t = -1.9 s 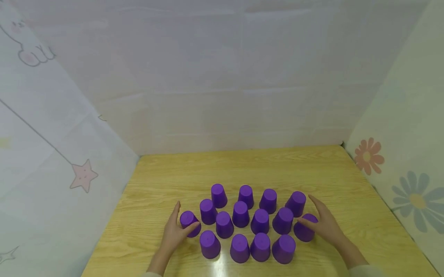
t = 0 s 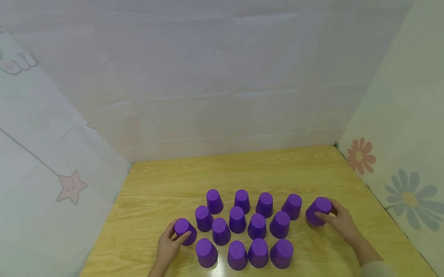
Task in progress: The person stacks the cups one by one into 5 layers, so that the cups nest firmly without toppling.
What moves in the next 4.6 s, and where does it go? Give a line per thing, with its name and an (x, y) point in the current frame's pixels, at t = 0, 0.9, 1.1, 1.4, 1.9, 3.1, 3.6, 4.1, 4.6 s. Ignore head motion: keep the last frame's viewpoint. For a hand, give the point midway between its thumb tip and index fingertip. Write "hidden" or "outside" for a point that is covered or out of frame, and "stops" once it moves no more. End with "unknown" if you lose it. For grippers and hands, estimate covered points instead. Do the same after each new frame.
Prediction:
purple plastic cup: (318, 211) (304, 178) (297, 175) (285, 172) (268, 171) (250, 176) (248, 178) stops
right hand: (313, 205) (298, 174) (291, 170) (278, 167) (261, 167) (243, 172) (242, 175) (242, 175) (242, 172)

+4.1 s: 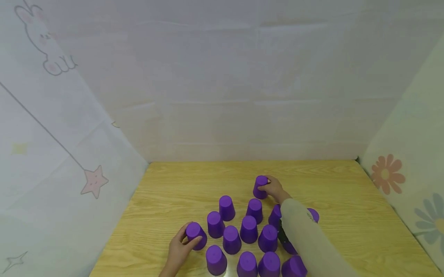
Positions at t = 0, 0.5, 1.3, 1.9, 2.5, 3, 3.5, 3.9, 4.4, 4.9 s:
purple plastic cup: (196, 235) (196, 236) (195, 235) (192, 226) (192, 206) (202, 193) (216, 183) (227, 180) (235, 181) (240, 183)
left hand: (190, 229) (191, 229) (189, 227) (187, 219) (188, 199) (198, 186) (212, 176) (224, 174) (230, 174) (235, 177)
right hand: (255, 183) (256, 179) (261, 172) (269, 181) (278, 200) (288, 219) (291, 237) (292, 246) (288, 252) (286, 258)

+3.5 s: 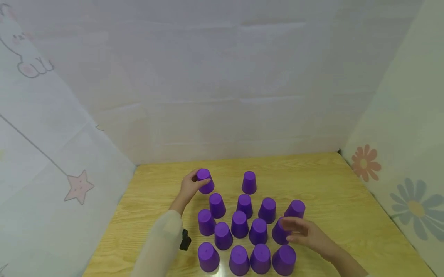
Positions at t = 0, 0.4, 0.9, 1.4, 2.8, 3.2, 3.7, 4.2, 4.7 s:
purple plastic cup: (205, 181) (216, 178) (224, 178) (229, 180) (234, 183) stops
left hand: (201, 175) (213, 172) (220, 171) (224, 174) (228, 178) (229, 177) (230, 173) (223, 168) (213, 173)
right hand: (280, 229) (281, 237) (277, 243) (275, 249) (276, 254) (276, 254) (277, 255) (277, 254) (279, 249)

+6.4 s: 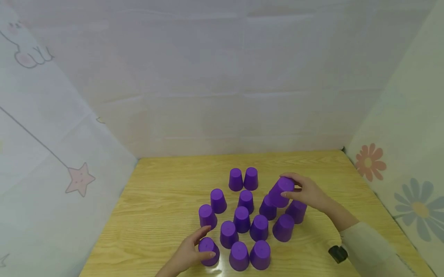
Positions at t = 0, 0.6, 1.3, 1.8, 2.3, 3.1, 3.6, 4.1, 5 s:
purple plastic cup: (282, 192) (276, 177) (272, 178) (269, 180) stops
purple plastic cup: (209, 252) (209, 251) (209, 252) (208, 253) (209, 253) (209, 253) (210, 253) (207, 246) (203, 227)
left hand: (207, 239) (206, 243) (205, 244) (204, 246) (205, 246) (205, 247) (205, 246) (203, 239) (199, 220)
right hand: (275, 186) (269, 171) (265, 171) (262, 172) (261, 172) (262, 172) (263, 168) (263, 166) (262, 183)

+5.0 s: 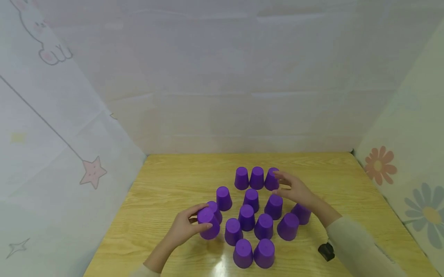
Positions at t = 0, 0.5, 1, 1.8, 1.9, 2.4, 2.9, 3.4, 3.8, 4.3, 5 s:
purple plastic cup: (208, 222) (209, 206) (217, 191) (220, 176) (220, 175) (222, 171) (219, 173) (223, 175) (225, 177) stops
left hand: (204, 215) (206, 199) (212, 184) (217, 167) (217, 166) (218, 163) (215, 166) (219, 168) stops
right hand: (267, 182) (265, 201) (261, 220) (255, 241) (255, 242) (254, 249) stops

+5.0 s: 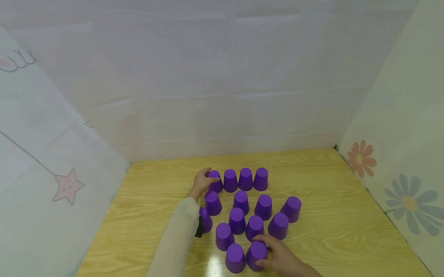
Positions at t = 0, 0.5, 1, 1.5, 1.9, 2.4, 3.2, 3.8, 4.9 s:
purple plastic cup: (257, 255) (258, 252) (259, 248) (261, 241) (264, 231) (277, 209) (283, 183) (282, 179) (280, 180)
left hand: (209, 173) (208, 170) (210, 174) (213, 187) (217, 206) (224, 225) (234, 246) (235, 250) (235, 253)
right hand: (248, 252) (251, 246) (252, 243) (254, 235) (258, 225) (271, 203) (276, 176) (276, 171) (274, 173)

